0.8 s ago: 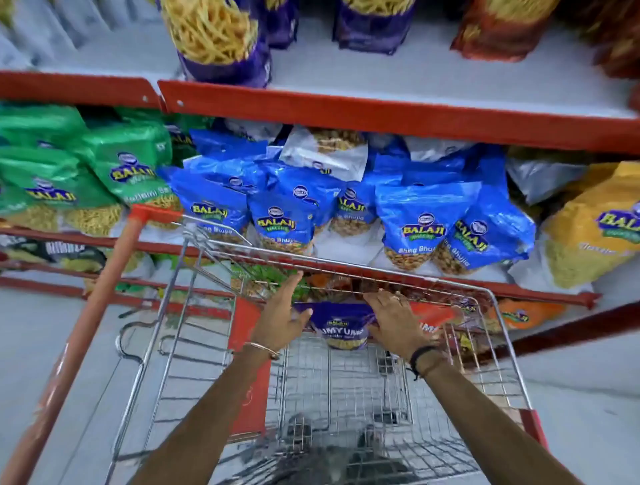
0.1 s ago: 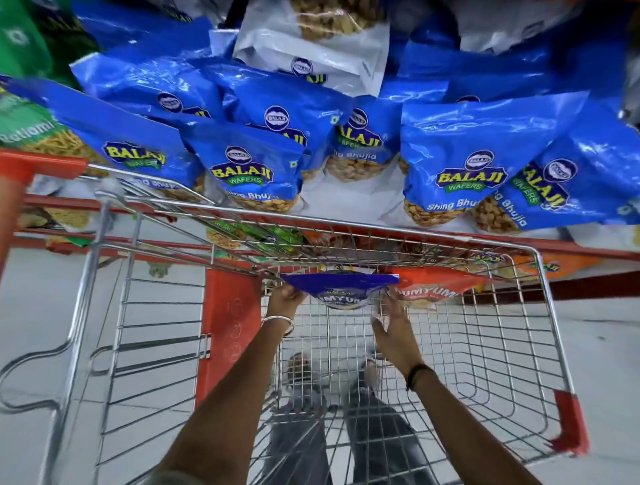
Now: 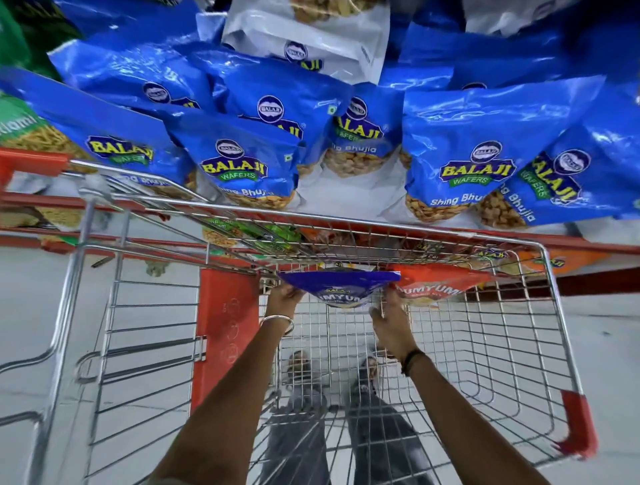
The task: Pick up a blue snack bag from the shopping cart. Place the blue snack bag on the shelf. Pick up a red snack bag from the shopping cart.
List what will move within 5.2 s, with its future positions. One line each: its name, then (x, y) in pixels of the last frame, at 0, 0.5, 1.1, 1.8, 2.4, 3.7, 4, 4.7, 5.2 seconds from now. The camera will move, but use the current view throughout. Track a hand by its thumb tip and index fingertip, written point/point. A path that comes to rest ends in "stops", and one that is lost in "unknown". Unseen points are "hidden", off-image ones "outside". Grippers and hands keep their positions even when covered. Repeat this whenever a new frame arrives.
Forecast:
blue-purple Numyums snack bag: (339, 288) (328, 306) (401, 270) hidden hidden hidden hidden hidden hidden
red Numyums snack bag: (432, 286) (432, 286) (432, 286) (432, 286) (432, 286) (432, 286) (432, 286) (423, 287) (458, 289)
left hand: (301, 292)/(302, 291) (285, 299)/(291, 299) (239, 219)/(225, 277) unknown
right hand: (371, 309)/(378, 281) (372, 316)/(369, 303) (562, 258)/(592, 304) unknown

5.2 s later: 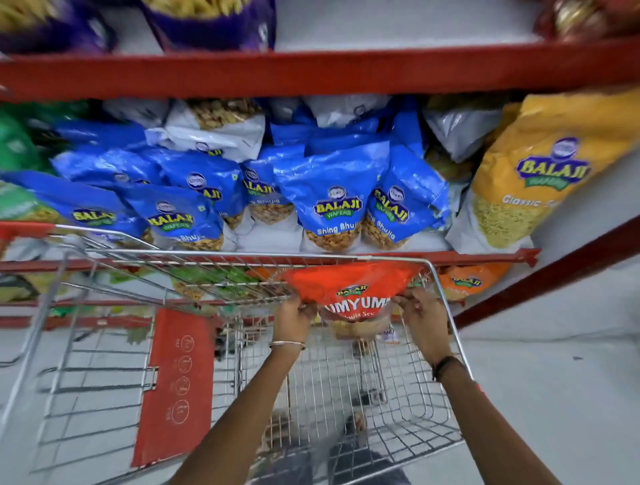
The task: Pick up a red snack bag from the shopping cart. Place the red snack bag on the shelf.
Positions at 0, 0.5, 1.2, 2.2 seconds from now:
red Numyums snack bag: (354, 299) (370, 60) outside outside
left hand: (317, 307)/(317, 303) (280, 119)/(282, 105) outside outside
right hand: (399, 299)/(394, 297) (469, 93)/(460, 100) outside outside

